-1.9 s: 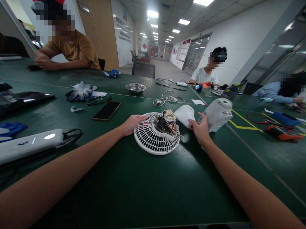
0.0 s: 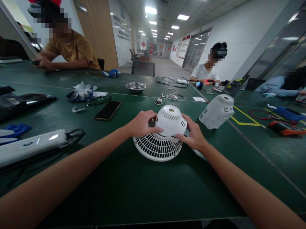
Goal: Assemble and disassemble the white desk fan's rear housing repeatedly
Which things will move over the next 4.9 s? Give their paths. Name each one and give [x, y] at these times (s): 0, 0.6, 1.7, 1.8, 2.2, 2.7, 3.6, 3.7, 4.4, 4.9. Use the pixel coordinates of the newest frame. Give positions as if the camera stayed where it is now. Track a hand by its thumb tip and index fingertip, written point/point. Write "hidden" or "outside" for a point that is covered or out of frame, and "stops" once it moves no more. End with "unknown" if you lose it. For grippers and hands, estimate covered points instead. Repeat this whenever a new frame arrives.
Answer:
white fan grille with motor: [158, 141] [157, 145] [158, 145] [158, 145] [162, 142] [164, 144] [164, 139] [165, 132] [167, 121] [166, 125]
white vented motor housing: [171, 122] [170, 124] [170, 125] [170, 125] [170, 125] [169, 127] [173, 121] [175, 118] [176, 121] [188, 119]
left hand: [162, 130]/[161, 121] [162, 138]/[163, 124] [163, 138]/[165, 122] [163, 138]/[165, 122] [161, 132]/[165, 110] [164, 142]/[168, 110] [166, 133]/[166, 109] [158, 119]/[155, 104] [154, 115]/[154, 116] [154, 119]/[153, 119]
right hand: [174, 135]/[177, 113] [174, 139]/[174, 116] [173, 138]/[173, 117] [172, 139]/[173, 117] [171, 140]/[176, 112] [175, 142]/[174, 115] [175, 134]/[180, 110] [179, 130]/[184, 108] [183, 122]/[169, 124] unknown

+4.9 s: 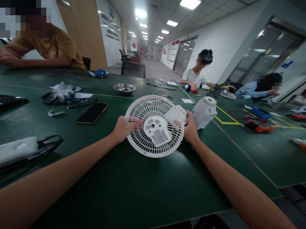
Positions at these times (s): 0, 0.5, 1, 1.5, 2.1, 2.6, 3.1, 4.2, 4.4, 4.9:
white fan grille with motor: [155, 127] [150, 124] [149, 123] [150, 124] [151, 124] [151, 124] [151, 124] [152, 119] [157, 118] [145, 134]
white vented motor housing: [176, 120] [185, 119] [185, 119] hidden hidden hidden hidden hidden hidden hidden
white vented motor housing: hidden [207, 107] [211, 105] [197, 102] [215, 102] [215, 103] [195, 102] hidden hidden [170, 115]
stack of white motor housings: [204, 113] [204, 112] [206, 110] [192, 109] [207, 110] [207, 112] [204, 113] stops
left hand: [142, 121]/[141, 121] [139, 119]/[138, 119] [139, 120]/[138, 119] [139, 120]/[138, 119] [139, 120]/[138, 119] [139, 119]/[138, 119] [139, 119]/[138, 119] [137, 114]/[137, 113] [130, 109]/[133, 114] [136, 118]/[141, 119]

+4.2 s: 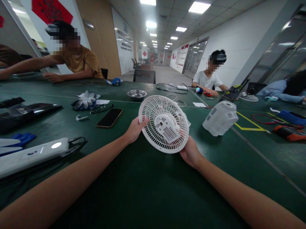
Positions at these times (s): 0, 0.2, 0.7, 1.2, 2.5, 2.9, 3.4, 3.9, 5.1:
white fan grille with motor: [164, 124] [169, 123] [157, 139] [157, 139] [156, 149] [156, 150] [156, 149] [156, 148] [162, 149]
white vented motor housing: hidden hidden [181, 120] [181, 121] [168, 128] [168, 129] [167, 129] [168, 129] [168, 133]
left hand: [149, 119]/[149, 118] [143, 114]/[145, 119] [148, 123]/[152, 123] [147, 123]/[152, 124] [161, 139]/[160, 129] [160, 140]/[160, 129] [158, 142]/[163, 126] [161, 140]/[165, 122] [163, 148]/[167, 117]
right hand: [178, 129]/[172, 127] [182, 128]/[181, 123] [170, 143]/[172, 126] [182, 131]/[187, 116] [172, 141]/[174, 120] [173, 141]/[173, 120] [170, 141]/[173, 120] [169, 142]/[174, 117] [173, 149]/[172, 122]

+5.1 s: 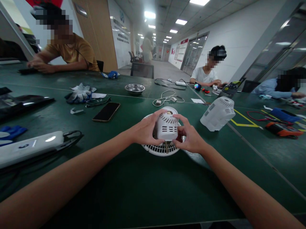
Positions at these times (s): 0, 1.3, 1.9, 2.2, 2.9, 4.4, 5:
white fan grille with motor: [162, 142] [162, 143] [164, 127] [167, 124] [158, 121] stops
white vented motor housing: [167, 127] [169, 127] [180, 113] [176, 124] [195, 119] hidden hidden
white vented motor housing: [223, 109] [223, 109] [223, 109] [223, 109] [223, 109] hidden [233, 97]
left hand: [163, 142]/[167, 111] [164, 142]/[167, 113] [139, 106]/[147, 108] [153, 116]/[152, 119] [147, 116]/[145, 117] stops
right hand: [172, 143]/[172, 117] [166, 142]/[172, 114] [180, 126]/[186, 111] [182, 123]/[171, 127] [198, 119]/[203, 112] unknown

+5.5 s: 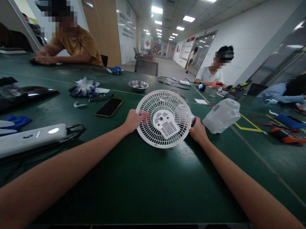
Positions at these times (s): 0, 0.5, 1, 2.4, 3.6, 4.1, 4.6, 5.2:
white fan grille with motor: [164, 119] [164, 119] [164, 129] [158, 133] [158, 144] [158, 146] [158, 146] [160, 144]
white vented motor housing: [185, 118] [184, 115] [184, 115] [183, 113] [171, 125] [172, 126] [172, 126] [172, 129]
left hand: [149, 113]/[149, 115] [149, 112]/[148, 114] [143, 104]/[149, 118] [150, 117]/[153, 111] [164, 134]/[167, 119] [165, 137]/[165, 123] [165, 138]/[167, 123] [162, 134]/[167, 118]
right hand: [182, 122]/[190, 118] [177, 125]/[167, 126] [179, 129]/[190, 112] [194, 116]/[190, 112] [174, 139]/[180, 114] [175, 138]/[181, 112] [174, 140]/[180, 112] [171, 146]/[175, 117]

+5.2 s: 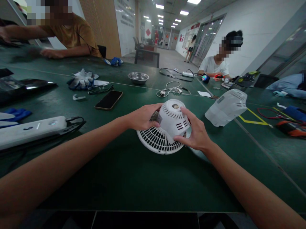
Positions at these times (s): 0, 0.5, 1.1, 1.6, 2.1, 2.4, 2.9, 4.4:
white fan grille with motor: [160, 136] [161, 137] [161, 138] [159, 141] [159, 142] [158, 136] [162, 139] [162, 138]
white vented motor housing: [173, 121] [174, 116] [176, 116] [175, 119] [174, 119] [173, 121] [171, 122] [170, 121]
left hand: [163, 127]/[168, 110] [168, 130]/[168, 107] [167, 134]/[166, 114] [168, 131]/[167, 117] [167, 134]/[169, 117] [163, 124]/[170, 106] [166, 140]/[177, 103] [160, 140]/[173, 106]
right hand: [172, 139]/[177, 108] [173, 134]/[183, 104] [179, 127]/[188, 102] [178, 133]/[184, 103] [173, 135]/[181, 104] [173, 137]/[180, 107] [175, 138]/[179, 109] [176, 138]/[177, 110]

